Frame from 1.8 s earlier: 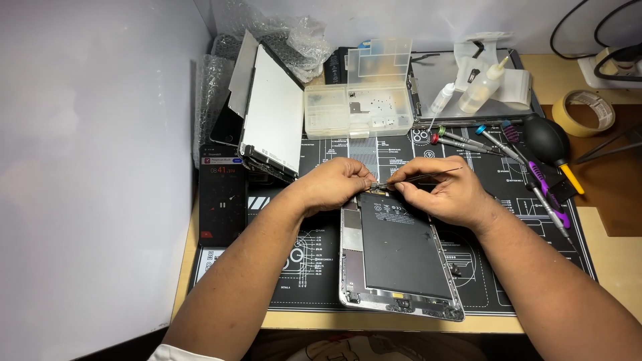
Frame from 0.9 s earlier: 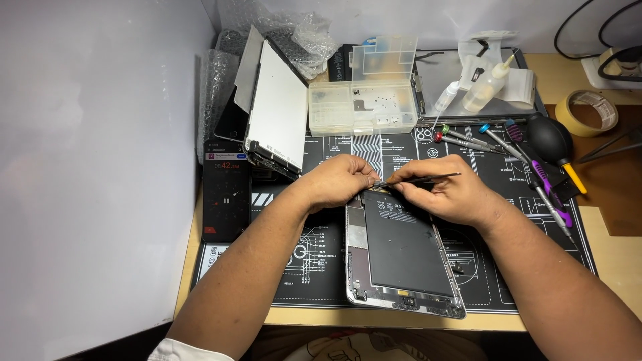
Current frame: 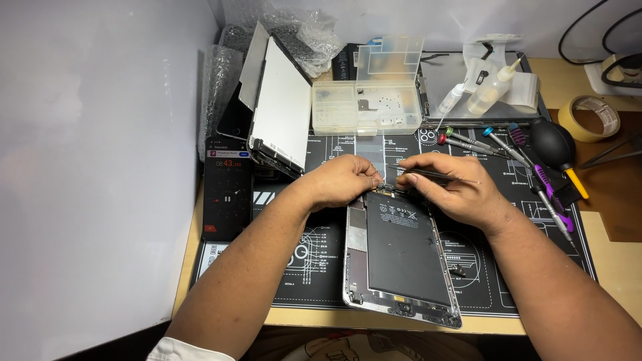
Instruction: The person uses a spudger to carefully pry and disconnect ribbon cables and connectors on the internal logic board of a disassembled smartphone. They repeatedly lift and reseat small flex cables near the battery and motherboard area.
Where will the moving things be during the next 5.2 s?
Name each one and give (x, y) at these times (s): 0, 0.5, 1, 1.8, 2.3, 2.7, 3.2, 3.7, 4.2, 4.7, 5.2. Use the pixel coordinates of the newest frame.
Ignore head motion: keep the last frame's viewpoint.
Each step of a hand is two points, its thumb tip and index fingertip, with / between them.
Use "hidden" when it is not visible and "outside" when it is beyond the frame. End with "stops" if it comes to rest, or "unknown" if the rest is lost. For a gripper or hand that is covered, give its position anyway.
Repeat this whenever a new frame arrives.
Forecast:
black spudger pry tool: (433, 174) (435, 164) (429, 169) (424, 166) (424, 166) (423, 173) (421, 166) (417, 156) (418, 155) (417, 155) (422, 162)

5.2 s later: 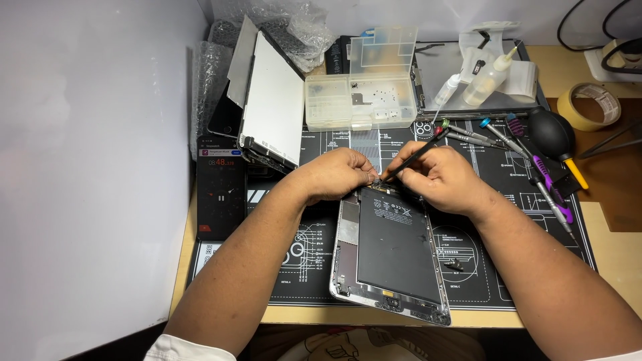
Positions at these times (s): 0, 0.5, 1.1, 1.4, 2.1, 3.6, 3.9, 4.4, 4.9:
black spudger pry tool: (416, 155) (415, 154) (413, 153) (417, 165) (408, 149) (428, 178) (427, 180) (419, 160) (415, 154)
right hand: (399, 172)/(390, 170) (396, 173)/(384, 170) (396, 173)/(385, 171) (397, 179)/(388, 175) (393, 171)/(385, 172) (400, 185)/(397, 182) (398, 184)/(395, 183) (387, 169)/(388, 177) (386, 163)/(384, 172)

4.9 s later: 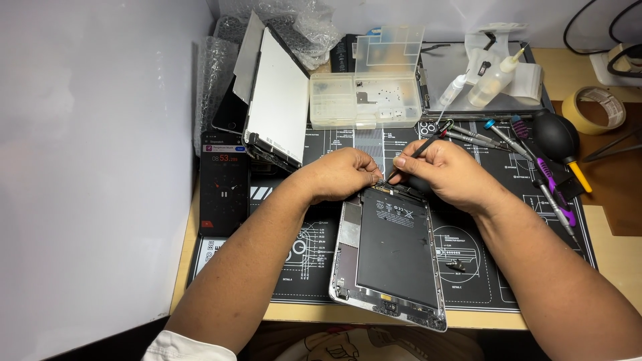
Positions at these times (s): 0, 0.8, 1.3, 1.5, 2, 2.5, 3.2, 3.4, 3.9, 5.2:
opened tablet chassis with battery: (388, 254) (385, 255) (383, 255) (381, 256) (378, 256) (376, 255) (380, 253) (381, 255) (399, 221) (408, 224)
black spudger pry tool: (419, 151) (421, 151) (433, 157) (429, 165) (414, 184) (429, 168) (447, 163) (446, 164) (476, 180) (476, 180)
silver screwdriver with red cap: (469, 138) (469, 138) (469, 138) (469, 138) (469, 138) (469, 138) (469, 138) (469, 138) (469, 138) (462, 172)
left hand: (374, 181)/(376, 188) (376, 179)/(378, 186) (376, 180)/(377, 187) (376, 179)/(376, 186) (375, 180)/(375, 187) (377, 179)/(377, 187) (391, 174)/(377, 191) (389, 179)/(384, 190) (366, 150)/(379, 157) (367, 165)/(369, 162)
right hand: (391, 160)/(388, 169) (393, 160)/(391, 169) (401, 174)/(400, 181) (401, 186)/(398, 183) (393, 208)/(396, 208) (403, 189)/(402, 185) (441, 187)/(428, 155) (441, 179)/(435, 175) (481, 150)/(487, 152) (456, 191)/(465, 172)

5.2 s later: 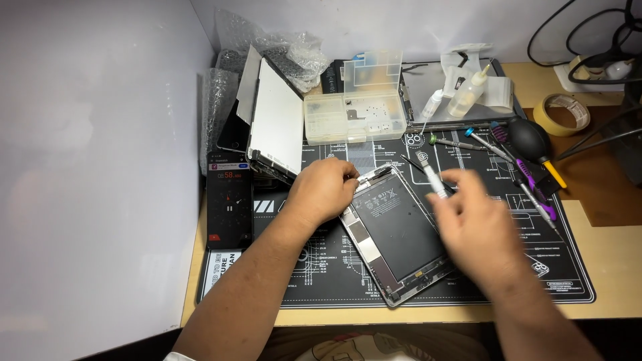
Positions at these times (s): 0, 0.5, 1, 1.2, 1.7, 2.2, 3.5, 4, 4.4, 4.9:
silver screwdriver with red cap: (434, 180) (387, 210) (384, 209) (383, 208) (380, 206) (383, 207) (385, 207) (387, 208) (393, 212) (416, 121)
right hand: (435, 199)/(443, 182) (390, 218)/(396, 217) (389, 216)/(394, 217) (386, 217)/(392, 218) (378, 215)/(390, 214) (382, 211)/(396, 217) (385, 213)/(393, 211) (388, 214)/(393, 210) (392, 213)/(397, 209) (421, 129)/(416, 115)

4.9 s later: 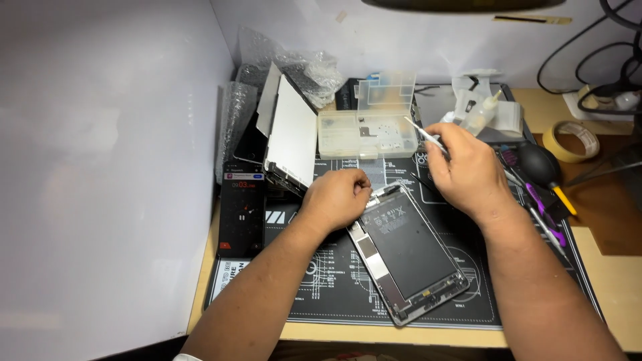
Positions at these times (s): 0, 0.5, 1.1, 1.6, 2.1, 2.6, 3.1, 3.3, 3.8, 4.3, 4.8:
opened tablet chassis with battery: (403, 251) (403, 253) (401, 251) (401, 252) (392, 251) stops
silver screwdriver with red cap: (431, 139) (431, 156) (417, 157) (430, 154) (393, 206) (386, 220) (385, 219) stops
right hand: (433, 147)/(429, 133) (429, 161)/(421, 146) (427, 165)/(409, 151) (430, 156)/(429, 131) (395, 217)/(395, 206) (386, 222)/(388, 217) (388, 220)/(384, 216) (383, 220)/(383, 216) (378, 219)/(396, 225) (387, 216)/(397, 227) (385, 221)/(394, 227)

